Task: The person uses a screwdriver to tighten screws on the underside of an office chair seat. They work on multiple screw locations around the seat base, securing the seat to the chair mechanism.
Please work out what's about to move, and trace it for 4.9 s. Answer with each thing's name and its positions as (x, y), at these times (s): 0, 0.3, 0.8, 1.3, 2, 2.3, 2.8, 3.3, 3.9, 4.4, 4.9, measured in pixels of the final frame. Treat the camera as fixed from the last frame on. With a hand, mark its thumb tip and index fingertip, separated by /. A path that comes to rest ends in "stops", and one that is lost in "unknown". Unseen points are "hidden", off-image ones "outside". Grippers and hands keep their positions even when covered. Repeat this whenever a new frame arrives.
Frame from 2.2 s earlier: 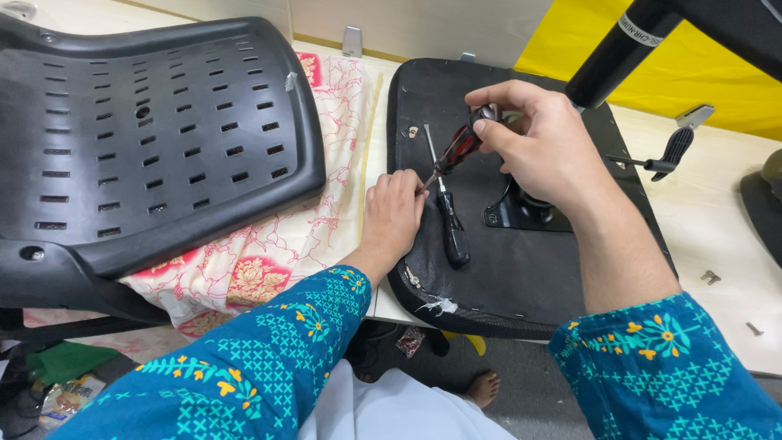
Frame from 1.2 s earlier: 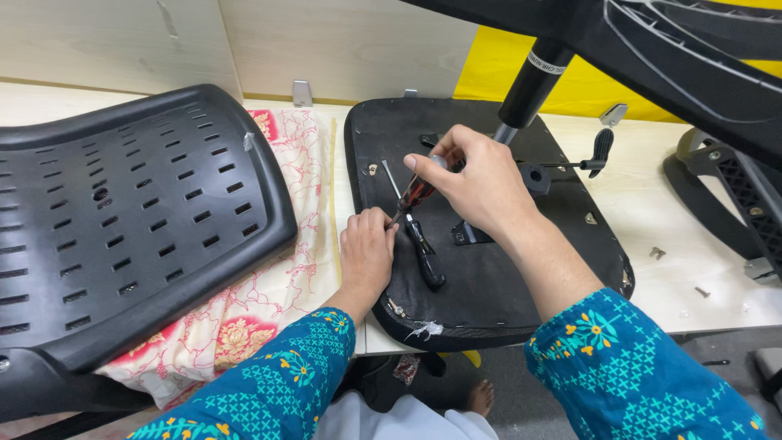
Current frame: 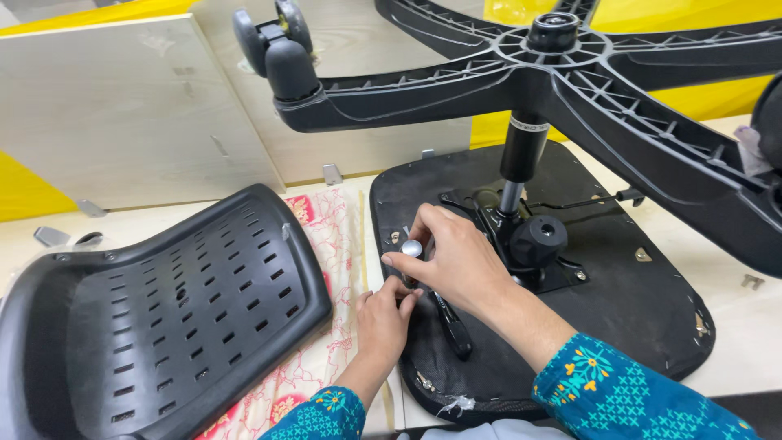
red and black screwdriver: (411, 260) (419, 259) (426, 256) (420, 256) (409, 258) (407, 263) (406, 260) (407, 258) (406, 249) stops
left hand: (418, 292)/(405, 295) (425, 293)/(416, 291) (437, 279)/(430, 265) (433, 267)/(424, 251) (431, 268)/(420, 260) (433, 271)/(425, 260) (432, 270)/(422, 263) (427, 270)/(420, 268) (427, 262)/(423, 251) (437, 268)/(426, 261) (433, 261)/(419, 255)
right hand: (392, 261)/(414, 241) (410, 244)/(416, 228) (427, 240)/(431, 224) (425, 243)/(421, 224) (401, 251)/(420, 237) (404, 259)/(396, 238) (395, 253)/(395, 233) (404, 256)/(386, 238) (396, 244)/(387, 227) (393, 241)/(412, 230) (409, 235)/(389, 223)

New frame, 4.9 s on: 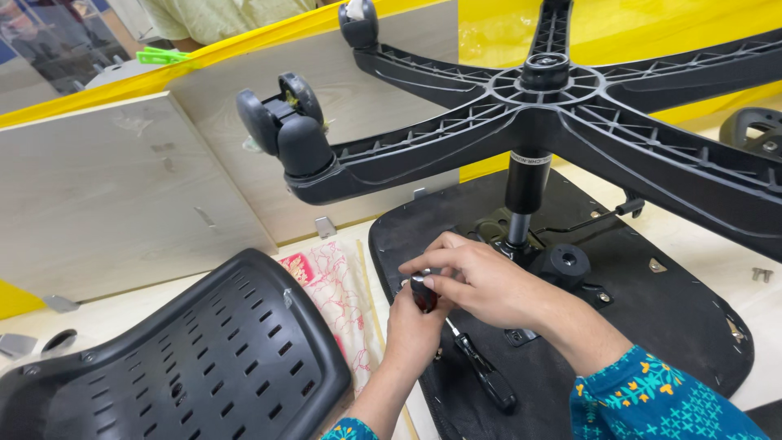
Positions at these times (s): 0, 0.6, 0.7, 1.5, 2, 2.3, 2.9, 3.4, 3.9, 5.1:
red and black screwdriver: (424, 295) (439, 290) (435, 300) (426, 302) (436, 301) (432, 306) stops
left hand: (451, 296)/(434, 292) (454, 304)/(440, 295) (452, 298)/(438, 298) (442, 307)/(428, 307) (453, 308)/(436, 303) (450, 306)/(431, 302) (448, 309)/(429, 300) (447, 315)/(431, 306) stops
right hand: (431, 283)/(406, 272) (433, 292)/(434, 266) (444, 295)/(425, 275) (421, 306)/(428, 278) (425, 301)/(425, 274) (430, 300)/(422, 282) (423, 306)/(434, 284) (421, 314)/(428, 287) (422, 314)/(429, 285) (431, 320)/(415, 300)

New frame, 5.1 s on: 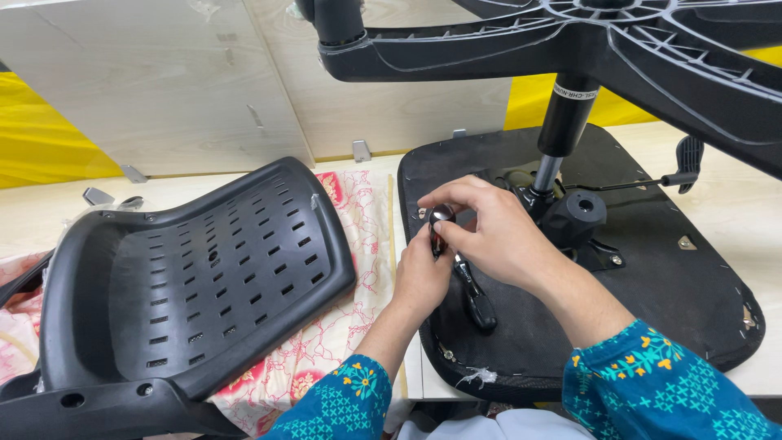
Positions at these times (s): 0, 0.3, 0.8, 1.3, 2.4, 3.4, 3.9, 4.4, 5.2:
red and black screwdriver: (439, 232) (439, 237) (442, 244) (441, 238) (455, 231) (503, 264) (492, 273) (498, 281) (524, 270)
left hand: (452, 243)/(441, 233) (453, 249)/(439, 236) (456, 251)/(443, 245) (457, 246)/(450, 242) (463, 250)/(448, 237) (441, 269)/(428, 268) stops
right hand: (436, 227)/(426, 208) (424, 232)/(438, 216) (430, 238)/(427, 224) (441, 227)/(429, 212) (452, 225)/(445, 199) (531, 265)/(517, 257) (522, 276)/(511, 275) (510, 285)/(504, 281) (532, 291)/(539, 269)

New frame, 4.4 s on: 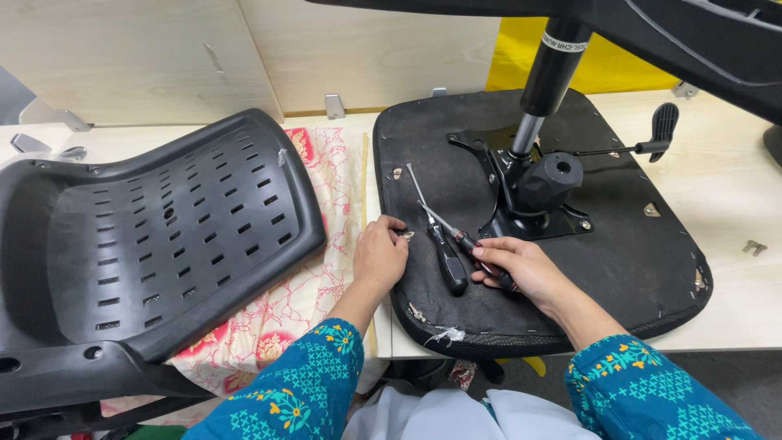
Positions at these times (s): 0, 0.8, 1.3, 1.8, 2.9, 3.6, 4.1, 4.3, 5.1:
red and black screwdriver: (469, 246) (487, 240) (490, 241) (496, 240) (521, 250) (487, 249) stops
right hand: (481, 250)/(475, 247) (501, 256)/(509, 235) (502, 256)/(512, 237) (501, 255)/(510, 236) (531, 261)/(545, 235) (690, 235)/(689, 223) (650, 220)/(656, 215) (658, 220)/(664, 214) (576, 206)/(575, 191)

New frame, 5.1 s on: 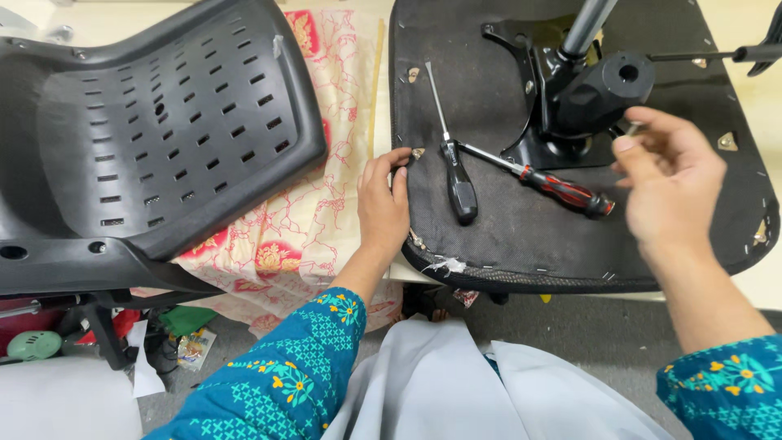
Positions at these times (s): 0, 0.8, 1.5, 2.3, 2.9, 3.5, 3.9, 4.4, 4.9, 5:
red and black screwdriver: (541, 181) (541, 181) (541, 181) (541, 181) (541, 181) (520, 172) (530, 179) (534, 133) (518, 116) (515, 89)
small metal screw: (633, 128) (415, 78) (412, 84) (413, 95) (411, 96) (396, 93) (396, 93) (406, 96) hidden hidden
left hand: (401, 172)/(406, 155) (399, 182)/(405, 165) (404, 184)/(410, 164) (413, 200)/(421, 157) (418, 198)/(427, 155) (418, 190)/(426, 147) (398, 139)/(395, 116) (407, 108)/(404, 100) (418, 88)/(417, 94) (420, 92)/(418, 92)
right hand: (625, 139)/(628, 118) (418, 78)/(424, 69) (413, 85)/(419, 78) (415, 93)/(416, 92) (412, 102)/(412, 85) (488, 181)/(495, 151) (525, 201)/(540, 181) (489, 130)/(499, 124) (456, 112)/(468, 87) (447, 75)/(461, 52)

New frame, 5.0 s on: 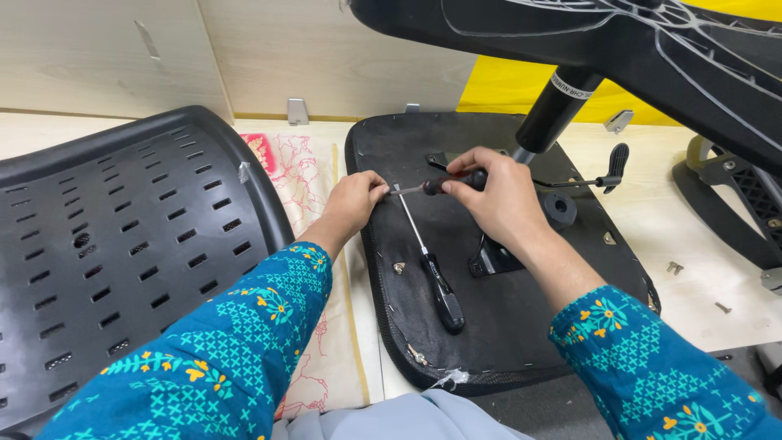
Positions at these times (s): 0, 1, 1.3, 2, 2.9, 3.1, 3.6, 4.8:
red and black screwdriver: (440, 185) (418, 157) (412, 149) (402, 132) (405, 141) (407, 147) (399, 143) (406, 141)
right hand: (448, 190)/(455, 172) (419, 150)/(426, 134) (400, 124)/(419, 107) (403, 96)/(408, 87) (406, 109)/(416, 102) (401, 115)/(424, 104) (402, 107)/(412, 107) (404, 107)/(418, 106)

